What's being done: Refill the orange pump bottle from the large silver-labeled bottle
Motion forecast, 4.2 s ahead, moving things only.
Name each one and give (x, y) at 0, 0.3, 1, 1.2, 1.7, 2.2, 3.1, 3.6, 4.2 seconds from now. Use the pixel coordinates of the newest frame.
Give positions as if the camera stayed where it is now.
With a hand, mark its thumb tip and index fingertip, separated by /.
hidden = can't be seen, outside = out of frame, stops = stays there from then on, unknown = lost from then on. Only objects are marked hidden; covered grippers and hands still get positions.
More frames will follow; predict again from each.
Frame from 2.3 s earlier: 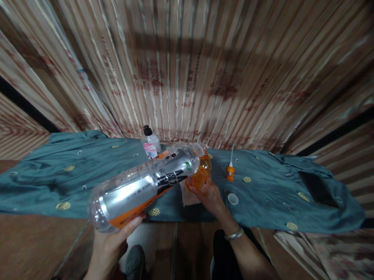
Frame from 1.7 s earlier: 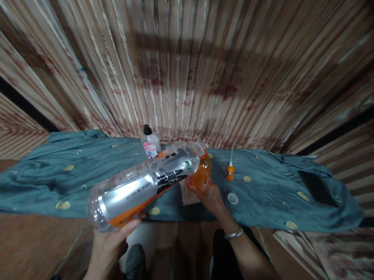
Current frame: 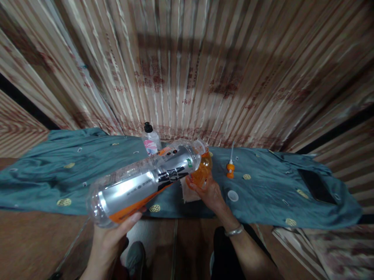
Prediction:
large silver-labeled clear bottle: (147, 181) (149, 180) (150, 179) (151, 180) (153, 177) stops
left hand: (138, 209)/(130, 197) (141, 207)/(134, 195) (144, 207)/(132, 187) (146, 208)/(132, 185) (148, 207)/(135, 183) (148, 208)/(135, 182) (148, 207)/(136, 180) (149, 208)/(135, 177) (149, 208)/(136, 181)

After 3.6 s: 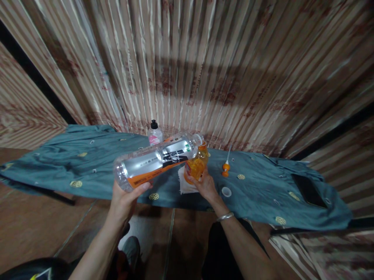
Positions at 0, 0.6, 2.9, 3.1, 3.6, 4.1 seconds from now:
left hand: (152, 182)/(142, 161) (152, 182)/(142, 163) (152, 182)/(135, 159) stops

